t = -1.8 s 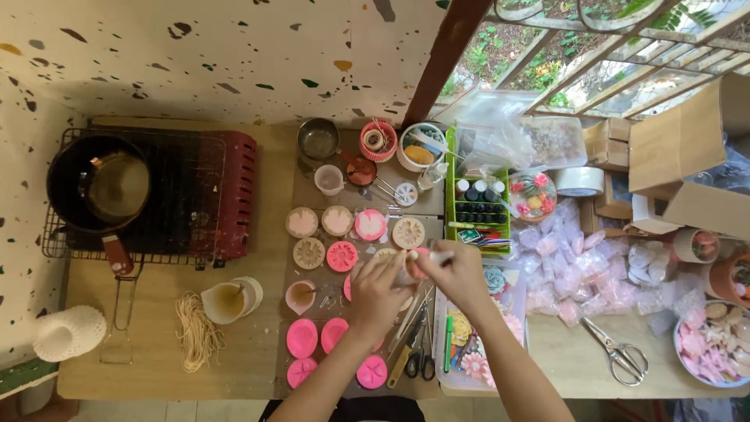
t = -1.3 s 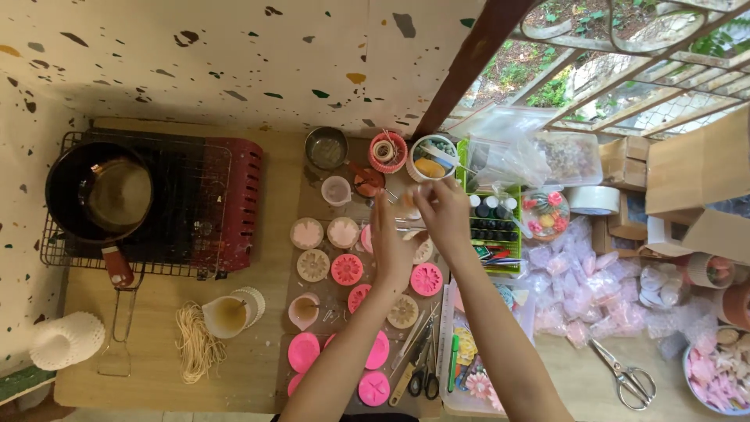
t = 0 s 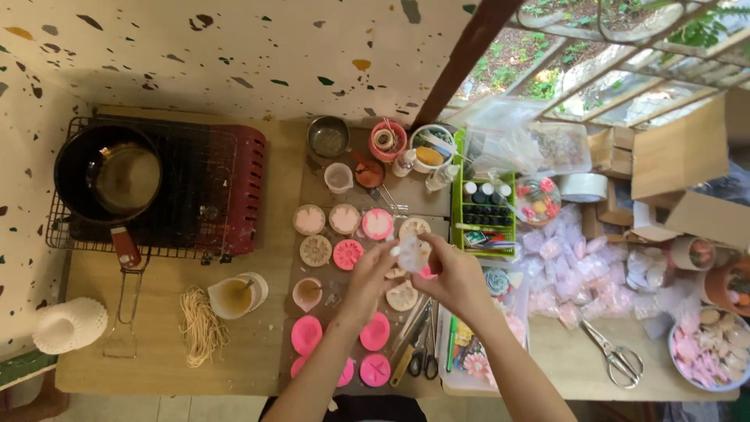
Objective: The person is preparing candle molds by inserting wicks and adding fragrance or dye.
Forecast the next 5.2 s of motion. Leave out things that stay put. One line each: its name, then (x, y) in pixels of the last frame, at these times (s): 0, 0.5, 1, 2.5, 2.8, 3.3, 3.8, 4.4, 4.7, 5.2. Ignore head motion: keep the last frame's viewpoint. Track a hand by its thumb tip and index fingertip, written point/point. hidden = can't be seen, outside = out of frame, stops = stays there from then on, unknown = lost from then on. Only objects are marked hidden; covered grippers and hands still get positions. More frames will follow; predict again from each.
small round white dye container: (409, 252) (441, 266) (450, 276) (413, 197) (419, 187) stops
left hand: (390, 251)/(397, 242) (429, 258)/(440, 257) (435, 265)/(447, 263) (406, 194)/(401, 188) (413, 193)/(411, 183) (445, 228)/(476, 238) (435, 237)/(464, 243) (388, 258)/(411, 258) (306, 333)/(313, 333) (291, 366)/(303, 348)
right hand: (415, 277)/(423, 238) (456, 271)/(459, 260) (466, 277)/(465, 271) (465, 251)/(453, 240) (471, 259)/(459, 246) (469, 256)/(457, 241) (447, 276)/(457, 243) (492, 257)/(510, 221) (431, 344)/(436, 348) (521, 376)/(531, 376)

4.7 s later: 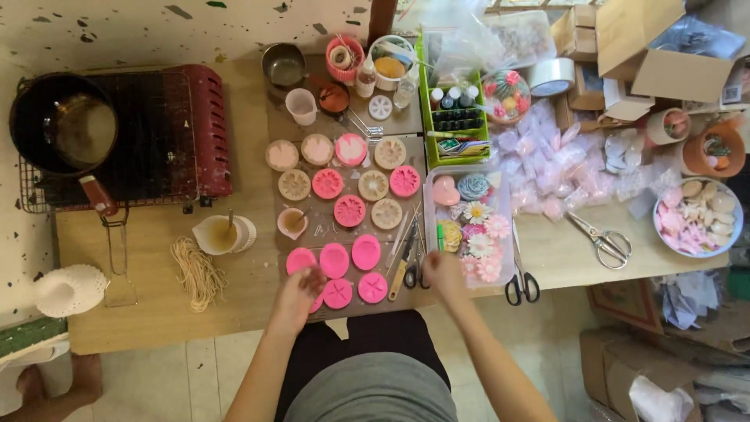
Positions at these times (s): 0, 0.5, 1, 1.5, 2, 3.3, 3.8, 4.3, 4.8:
knife with wooden handle: (402, 268) (402, 268) (402, 268) (420, 254) (351, 309) (306, 312) stops
left hand: (303, 267)/(310, 267) (293, 295)/(302, 279) (290, 297)/(302, 283) (280, 305)/(284, 293) (292, 285)/(294, 279) (301, 285)/(288, 259) stops
right hand: (424, 258)/(429, 262) (515, 278)/(525, 276) (503, 272)/(510, 269) (405, 267)/(423, 265) (355, 330)/(361, 330) (316, 345)/(324, 330) stops

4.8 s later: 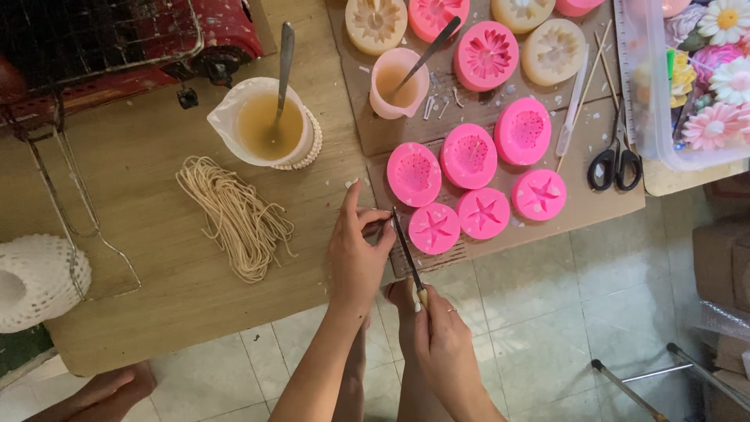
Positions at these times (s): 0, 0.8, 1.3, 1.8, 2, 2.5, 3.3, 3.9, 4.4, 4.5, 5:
knife with wooden handle: (411, 267) (411, 267) (411, 264) (442, 279) (433, 282) (433, 282) (415, 282) (410, 277) (406, 278) (407, 277) (401, 270)
left hand: (389, 225)/(356, 181) (391, 224)/(360, 183) (392, 225)/(363, 185) (392, 231)/(361, 191) (390, 235)/(361, 197) (394, 230)/(378, 199) (376, 239)/(349, 203) (376, 248)/(350, 207) (374, 249)/(347, 207) (371, 247)/(347, 204) (378, 250)/(366, 206)
right hand: (423, 311)/(428, 287) (423, 311)/(426, 287) (423, 308)/(428, 284) (446, 320)/(452, 295) (441, 321)/(448, 295) (440, 324)/(447, 297) (419, 337)/(428, 293) (409, 326)/(422, 284) (408, 335)/(423, 291) (408, 334)/(421, 291) (403, 324)/(413, 281)

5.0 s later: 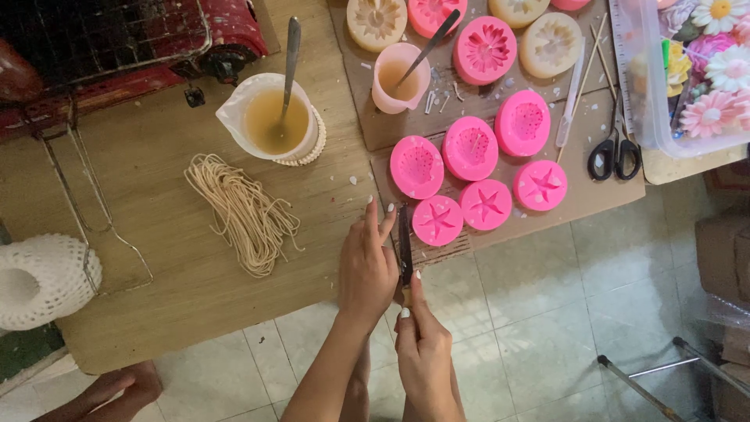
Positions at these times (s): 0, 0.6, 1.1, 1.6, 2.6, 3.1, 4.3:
knife with wooden handle: (405, 264) (396, 260) (424, 190) (442, 126) (490, 211) (431, 278) (425, 263)
left hand: (383, 245)/(370, 201) (376, 244)/(363, 196) (391, 172)/(363, 101) (387, 62)/outside (391, 76)/(397, 24) (404, 239)/(400, 230) (407, 236)/(401, 231)
right hand: (409, 318)/(418, 275) (402, 315)/(409, 275) (434, 256)/(439, 208) (463, 195)/(464, 140) (498, 282)/(509, 234) (449, 333)/(446, 296) (443, 324)/(438, 282)

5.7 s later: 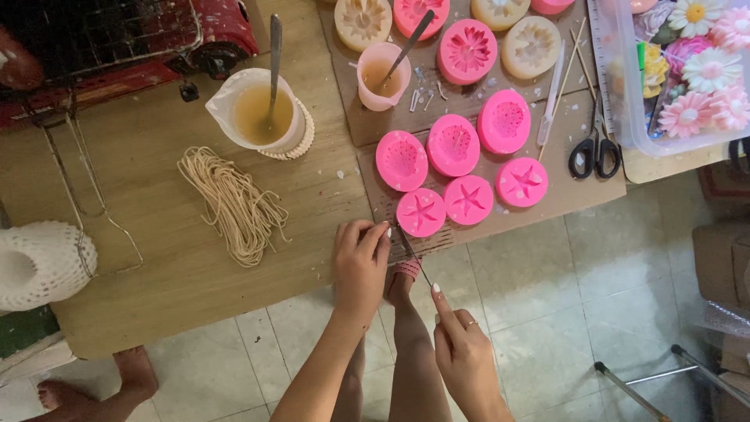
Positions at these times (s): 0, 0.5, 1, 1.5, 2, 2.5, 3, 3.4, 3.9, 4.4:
knife with wooden handle: (422, 267) (422, 270) (420, 273) (438, 273) (448, 270) (480, 145) (606, 178) (611, 136) (559, 45) (559, 45)
metal spoon: (407, 47) (407, 47) (407, 47) (407, 47) (407, 47) (407, 47) (407, 47) (407, 47) (407, 47) (388, 68)
left hand: (386, 236)/(385, 226) (384, 225)/(375, 220) (383, 223)/(374, 217) (366, 214)/(374, 214) (380, 216)/(372, 223) (386, 101)/(375, 104) (377, 65)/(373, 59) (362, 159)/(355, 161) (410, 116)/(352, 60) (400, 108)/(347, 50)
right hand: (441, 327)/(436, 288) (442, 312)/(438, 277) (446, 308)/(434, 275) (469, 313)/(453, 280) (479, 319)/(465, 281) (500, 220)/(504, 170) (592, 242)/(614, 205) (589, 186)/(612, 160) (468, 53)/(489, 7) (399, 64)/(411, 59)

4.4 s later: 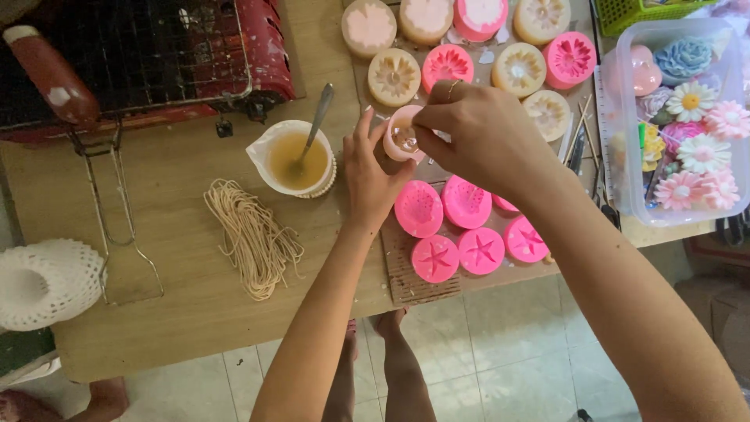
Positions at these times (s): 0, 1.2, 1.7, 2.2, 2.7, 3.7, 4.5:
metal spoon: (410, 137) (410, 136) (405, 132) (403, 135) (416, 132) (440, 126) (440, 126)
left hand: (413, 161)/(369, 109) (415, 160)/(385, 113) (410, 159)/(383, 116) (411, 156)/(385, 116) (412, 158)/(387, 115) (414, 159)/(386, 117) (406, 151)/(376, 116)
right hand: (423, 137)/(433, 134) (426, 129)/(436, 130) (413, 142)/(421, 140) (412, 128)/(421, 127) (410, 142)/(420, 140) (470, 233)/(473, 224) (409, 281)/(414, 280)

